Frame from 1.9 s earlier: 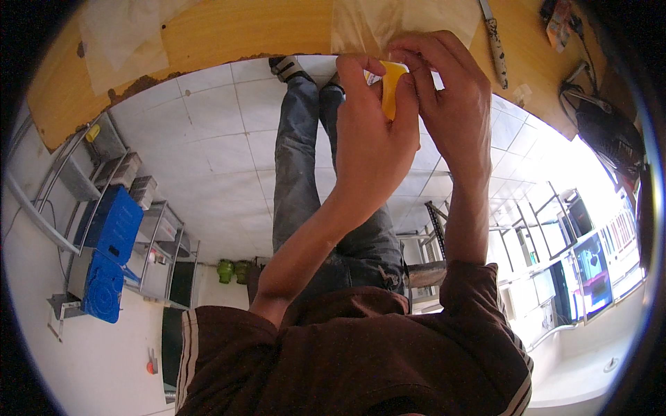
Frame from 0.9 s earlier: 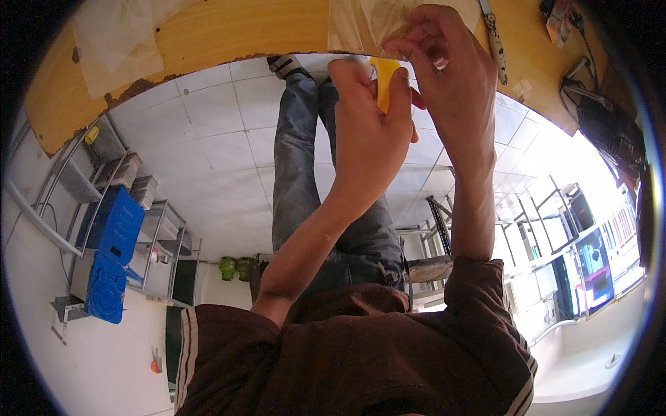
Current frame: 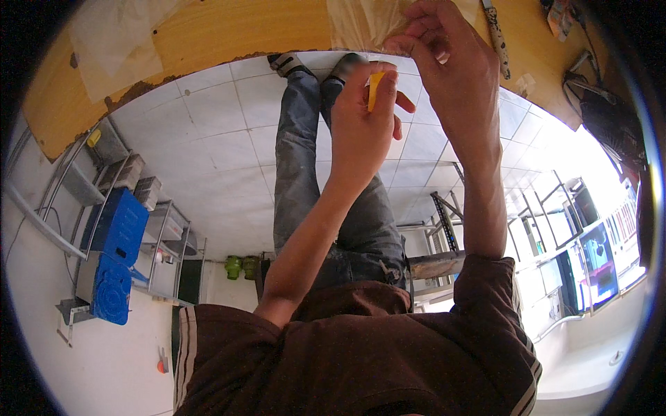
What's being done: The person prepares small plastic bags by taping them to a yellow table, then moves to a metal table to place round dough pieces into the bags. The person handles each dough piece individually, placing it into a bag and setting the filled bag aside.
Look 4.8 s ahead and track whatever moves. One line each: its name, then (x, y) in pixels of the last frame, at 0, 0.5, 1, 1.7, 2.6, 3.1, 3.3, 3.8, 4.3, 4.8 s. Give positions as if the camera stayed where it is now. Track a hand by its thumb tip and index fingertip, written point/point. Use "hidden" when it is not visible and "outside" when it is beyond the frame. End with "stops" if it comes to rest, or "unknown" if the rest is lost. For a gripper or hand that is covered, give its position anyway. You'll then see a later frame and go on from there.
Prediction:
yellow tape roll: (375, 92) (363, 94) (362, 94) (365, 99) (361, 97) (379, 100) (374, 99) (362, 97) stops
knife with patterned handle: (496, 30) (496, 30) (496, 30) (496, 30) (496, 30) (496, 30) (496, 30) (512, 37) (393, 82) hidden
left hand: (396, 75)/(399, 71) (384, 70)/(399, 71) (382, 67)/(398, 69) (383, 75)/(397, 82) (385, 76)/(389, 82) (375, 77)/(391, 77) (375, 75)/(391, 77) (375, 73)/(390, 73) (378, 79)/(389, 76) (372, 81)/(380, 72)
right hand: (417, 38)/(422, 15) (411, 36)/(412, 11) (407, 31)/(408, 15) (403, 35)/(408, 19) (402, 36)/(405, 24) (400, 35)/(404, 19) (479, 29)/(484, 17) (494, 61)/(502, 44) (424, 100)/(400, 63) (423, 106)/(403, 70)

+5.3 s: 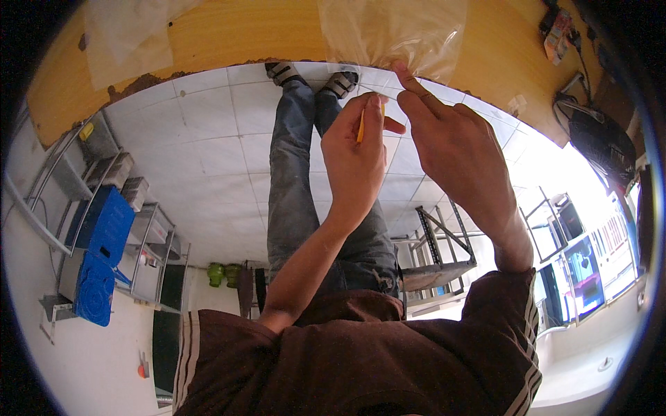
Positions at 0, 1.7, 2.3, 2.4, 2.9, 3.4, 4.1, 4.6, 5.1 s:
yellow tape roll: (364, 123) outside hidden hidden hidden outside stops
clear plastic bag: (393, 33) (393, 33) (372, 35) (366, 42) (363, 44) (410, 302) hidden hidden hidden
right hand: (425, 124)/(417, 108) (480, 97)/(504, 73) (402, 80)/(411, 53) (398, 82)/(405, 57) (390, 82)/(399, 54) (509, 368)/(529, 351) unknown

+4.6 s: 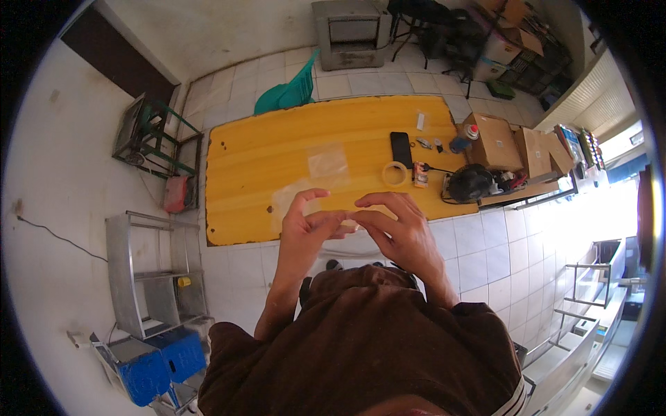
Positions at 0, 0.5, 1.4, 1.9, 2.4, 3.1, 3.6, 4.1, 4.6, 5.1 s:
clear plastic bag: (349, 234) (326, 234) (330, 153) (329, 172) (337, 174) (407, 175) (380, 177) (347, 201) hidden hidden
bunch of clear plastic bags: (290, 202) (290, 202) (298, 207) (299, 210) (303, 207) (309, 207) (311, 200) (343, 199) (333, 198) (317, 202)
clear plastic bag: (328, 163) (328, 163) (328, 163) (329, 177) (338, 178) (407, 179) (378, 181) (348, 210) hidden hidden
left hand: (337, 214)/(327, 194) (314, 220)/(302, 200) (295, 219)/(269, 214) (295, 222)/(287, 221) (293, 217)/(290, 222) (306, 214)/(290, 222) (308, 213)/(307, 207) (332, 216)/(330, 201) (322, 214)/(321, 212) (311, 217)/(310, 217)
right hand: (368, 226)/(359, 217) (347, 227)/(327, 223) (332, 164)/(331, 159) (336, 176)/(348, 160) (345, 176)/(350, 170) (413, 176)/(411, 176) (389, 173)/(385, 172) (343, 186)/(339, 185) (385, 192)/(383, 187) (412, 216)/(413, 207)

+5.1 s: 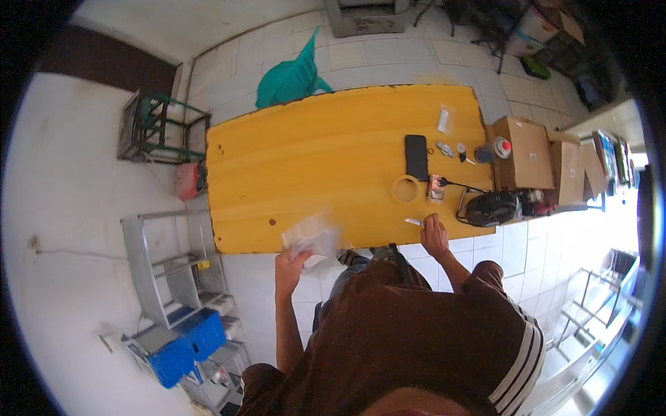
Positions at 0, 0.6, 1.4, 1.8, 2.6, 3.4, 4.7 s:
yellow tape roll: (406, 189) (364, 199) (274, 283) (236, 357) (199, 386) (196, 385) (191, 388)
knife with patterned handle: (420, 223) hidden hidden hidden hidden (193, 381) (199, 388)
bunch of clear plastic bags: (312, 238) (267, 345) outside outside outside outside outside
left hand: (307, 248)/(308, 246) (286, 325)/(288, 322) (287, 404)/(290, 403) outside outside outside/(220, 415) outside
right hand: (424, 228)/(425, 219) (372, 204)/(372, 191) (286, 279)/(280, 272) (244, 351)/(240, 346) (205, 380)/(202, 378) (198, 380)/(197, 377) (203, 385)/(199, 384)

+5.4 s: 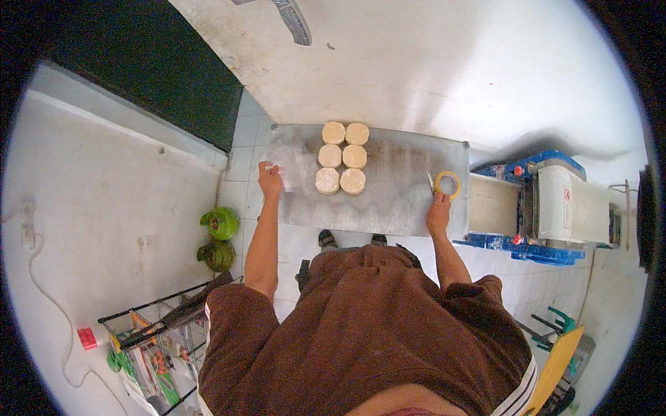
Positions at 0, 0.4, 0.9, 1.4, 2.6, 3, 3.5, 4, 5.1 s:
small clear plastic bag: hidden hidden (339, 187) (337, 207) (333, 205) (336, 214) (314, 238) (308, 250) (377, 243)
round dough stack: (353, 181) (353, 181) (353, 181) (353, 181) (353, 181) (353, 181) (351, 183) (354, 185) (365, 221)
left hand: (276, 165)/(273, 164) (267, 159)/(265, 160) (340, 183)/(336, 186) (317, 187)/(326, 190) (327, 212)/(311, 190) (324, 216)/(322, 202) (297, 223)/(298, 219) (297, 235)/(298, 233) (359, 234)/(363, 228)
right hand: (436, 200)/(437, 195) (435, 205)/(437, 194) (348, 203)/(356, 181) (361, 187)/(349, 185) (346, 199)/(354, 198) (343, 208)/(351, 205) (354, 200)/(345, 173) (362, 194)/(342, 174) (365, 225)/(360, 209)

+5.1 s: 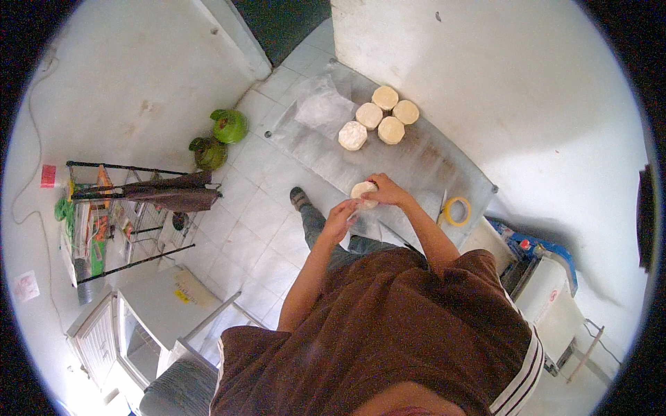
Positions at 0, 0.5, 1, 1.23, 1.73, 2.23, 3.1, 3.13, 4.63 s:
small clear plastic bag: (363, 222) (359, 224) (352, 232) (353, 232) (354, 235) (354, 237) (347, 237) (347, 237) (327, 216)
round dough stack: (364, 194) (356, 196) (348, 198) (354, 195) (356, 200) (359, 206) (358, 210) (357, 211) (351, 219)
left hand: (352, 203)/(358, 200) (353, 203)/(359, 202) (346, 202)/(350, 201) (346, 201)/(352, 197) (354, 206)/(357, 204) (355, 209)/(357, 209) (330, 205)/(334, 194) (330, 204)/(334, 194) (340, 209)/(344, 192)
right hand: (362, 199)/(366, 182) (357, 201)/(364, 189) (357, 197)/(362, 190) (374, 188)/(356, 184) (368, 194)/(357, 193) (361, 202)/(354, 201) (356, 224)/(362, 196) (356, 227)/(360, 198) (350, 229)/(349, 203)

